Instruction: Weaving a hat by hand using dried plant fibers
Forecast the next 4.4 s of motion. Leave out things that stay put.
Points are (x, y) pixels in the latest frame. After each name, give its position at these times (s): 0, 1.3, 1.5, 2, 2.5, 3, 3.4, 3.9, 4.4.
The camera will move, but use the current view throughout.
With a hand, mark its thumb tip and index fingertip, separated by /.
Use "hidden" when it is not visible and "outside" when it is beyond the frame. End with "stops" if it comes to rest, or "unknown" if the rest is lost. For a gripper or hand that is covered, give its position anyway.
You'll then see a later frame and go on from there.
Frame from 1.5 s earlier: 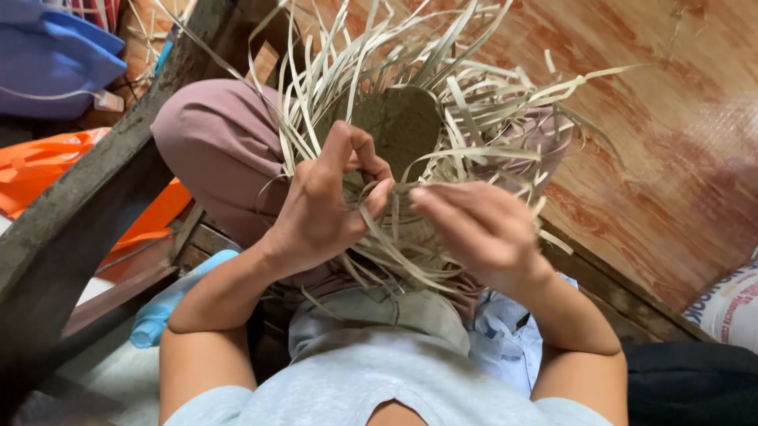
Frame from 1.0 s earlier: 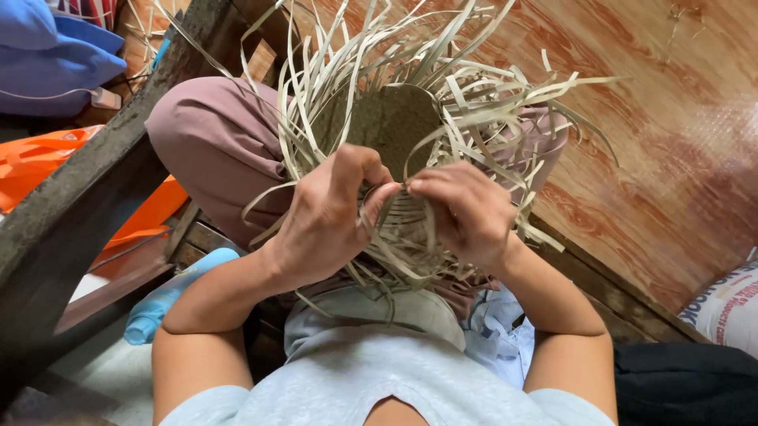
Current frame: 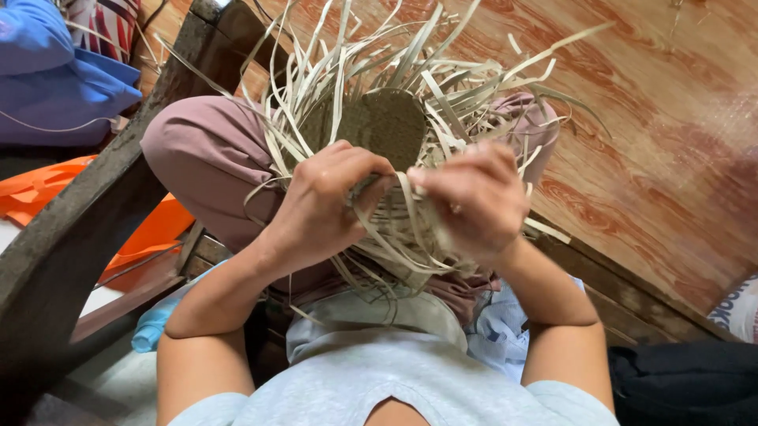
left hand: (386, 191)/(384, 180) (377, 184)/(377, 187) (380, 183)/(378, 180) (378, 193)/(381, 185) (397, 189)/(380, 195) (386, 173)/(379, 175) (385, 170)/(387, 173) (392, 177)/(394, 177) (396, 175)/(389, 169)
right hand: (422, 180)/(416, 178) (404, 189)/(405, 183) (403, 200)/(397, 203) (403, 163)/(402, 163) (469, 125)/(452, 123) (418, 182)/(413, 167) (429, 174)/(424, 170) (422, 185)/(425, 178) (413, 213)/(411, 210)

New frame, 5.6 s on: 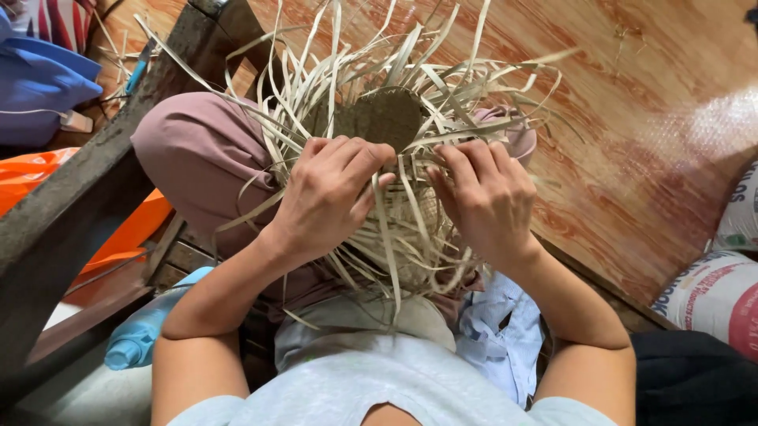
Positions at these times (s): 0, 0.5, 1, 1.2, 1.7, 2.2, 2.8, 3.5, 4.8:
partly woven straw hat with loose fiber strands: (388, 175) (390, 183) (378, 177) (375, 180) (370, 178) (367, 178) (364, 176) stops
left hand: (389, 176)/(391, 158) (396, 197)/(409, 165) (367, 167)/(368, 158) (365, 171)/(373, 160) (353, 174)/(363, 149) (353, 176)/(344, 177) (350, 181)/(348, 190) (353, 184)/(343, 199) (354, 172)/(353, 179)
right hand: (430, 160)/(444, 145) (437, 197)/(437, 189) (415, 183)/(413, 174) (389, 183)/(379, 143) (381, 184)/(381, 175) (374, 167)/(390, 159) (364, 199)/(368, 191) (369, 183)/(373, 178) (371, 207)/(357, 198)

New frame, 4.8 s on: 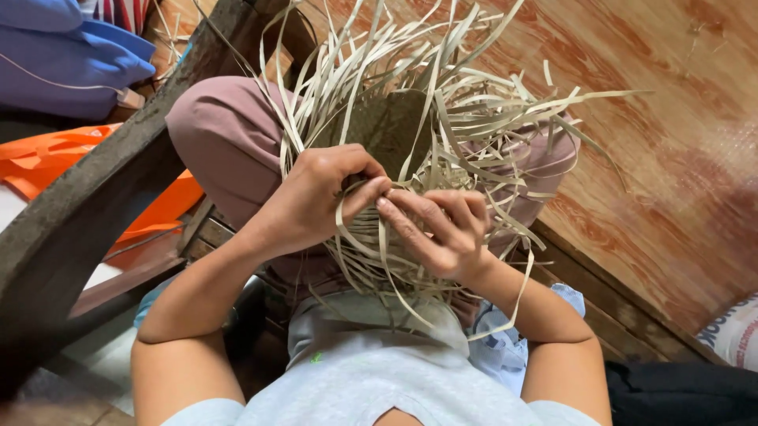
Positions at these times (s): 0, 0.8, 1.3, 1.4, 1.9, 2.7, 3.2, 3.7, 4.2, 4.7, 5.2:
partly woven straw hat with loose fiber strands: (388, 180) (390, 183) (400, 183) (400, 182) (398, 179) (394, 188) (397, 192) (400, 196) (391, 190) stops
left hand: (381, 180)/(379, 187) (392, 192)/(396, 198) (402, 186)/(404, 189) (405, 184)/(404, 186) (403, 186)/(404, 181) (402, 191)/(400, 197) (403, 196)/(405, 206) (416, 216)/(404, 217) (404, 195)/(400, 191) (403, 196)/(404, 192) (398, 201)/(387, 197)
right hand: (395, 217)/(381, 207) (415, 179)/(408, 184) (420, 178)/(421, 178) (418, 172)/(422, 170) (418, 205)/(416, 199) (432, 207)/(426, 202) (443, 195)/(428, 187) (422, 180)/(409, 185) (440, 185)/(453, 171) (442, 186)/(435, 177) (431, 178)/(429, 169)

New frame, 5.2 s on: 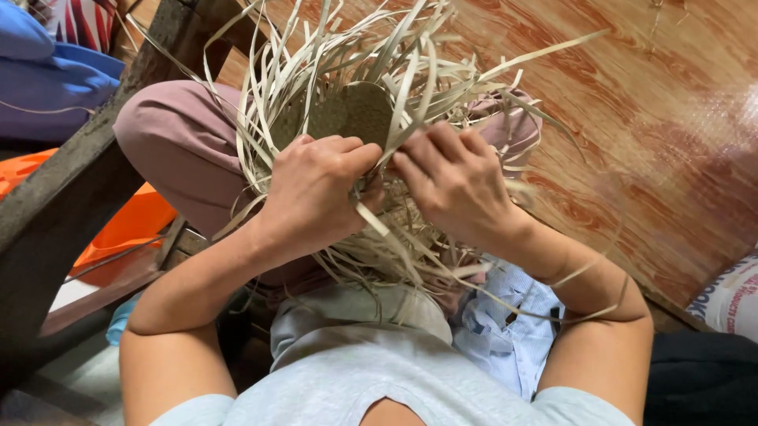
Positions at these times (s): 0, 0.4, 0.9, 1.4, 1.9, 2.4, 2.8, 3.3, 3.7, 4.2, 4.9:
partly woven straw hat with loose fiber strands: (361, 173) (358, 173) (358, 171) (361, 173) (364, 178) (355, 181) (349, 178) (349, 171) (346, 171) (349, 170) (356, 169)
left hand: (369, 183)/(358, 179) (370, 171)/(359, 175) (368, 169)/(354, 181) (372, 169)/(360, 170) (378, 158)/(364, 167) (359, 185)/(350, 162) (342, 172)/(335, 185) (344, 168)/(336, 184) (339, 165)/(334, 187) (345, 168)/(336, 190) (350, 175)/(337, 190)
right hand: (400, 155)/(397, 147) (394, 154)/(392, 149) (399, 181)/(392, 179) (442, 283)/(440, 279) (487, 199)/(474, 184) (339, 184)/(326, 178) (363, 209)/(364, 202) (349, 195)/(360, 194) (365, 182)/(359, 182) (370, 171)/(365, 170) (371, 173)/(363, 170)

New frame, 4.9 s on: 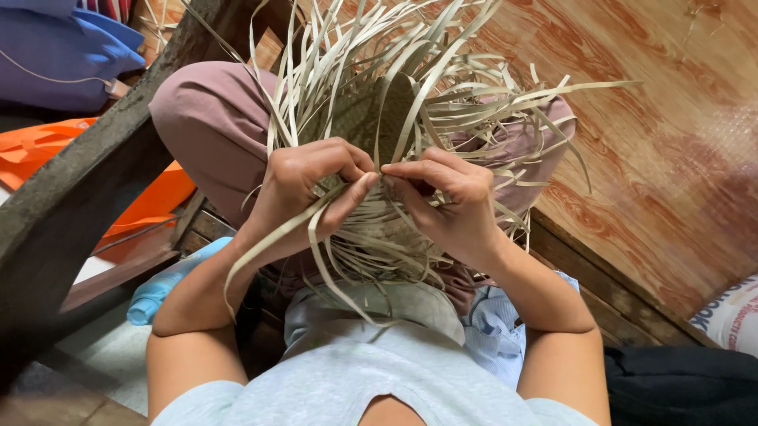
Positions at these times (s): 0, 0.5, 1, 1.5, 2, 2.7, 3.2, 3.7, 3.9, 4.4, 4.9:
partly woven straw hat with loose fiber strands: (377, 170) (375, 171) (369, 171) (369, 171) (363, 171) (357, 172) (358, 174) (377, 174) (377, 172) (375, 177) (373, 179)
left hand: (370, 175)/(356, 190) (366, 178)/(351, 190) (361, 189)/(349, 188) (359, 180)/(337, 160) (355, 176)/(331, 155) (347, 178)/(333, 148) (361, 180)/(367, 193) (378, 177)/(359, 162) (380, 170)/(362, 154) (371, 169)/(369, 146) (372, 170)/(357, 134)
right hand: (391, 175)/(384, 172) (398, 186)/(397, 181) (420, 165)/(425, 149) (387, 210)/(382, 199) (373, 208)/(365, 197) (378, 202)/(373, 192) (395, 172)/(390, 167) (401, 152)/(428, 107) (406, 208)/(413, 209) (407, 200)/(421, 193) (415, 223)/(410, 216)

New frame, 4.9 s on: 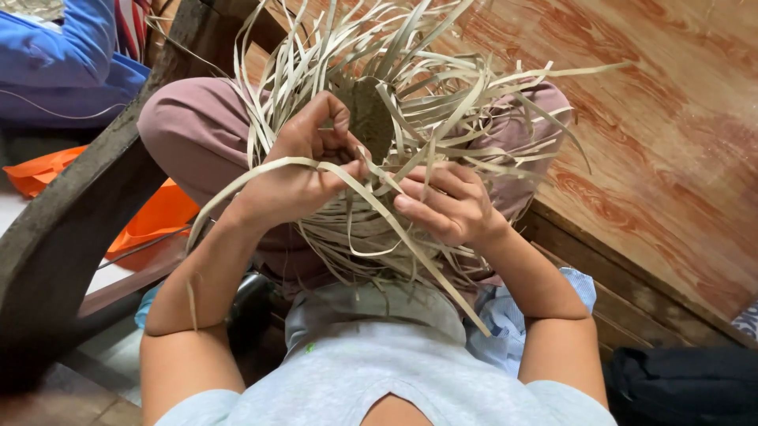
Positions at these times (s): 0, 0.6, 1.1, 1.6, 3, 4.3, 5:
left hand: (360, 161)/(342, 126) (362, 174)/(359, 158) (367, 167)/(363, 149) (370, 168)/(354, 138) (199, 120)/(189, 110) (368, 147)/(358, 157) (367, 153)/(358, 152)
right hand: (403, 210)/(397, 202) (401, 220)/(397, 225) (381, 173)/(419, 118) unknown

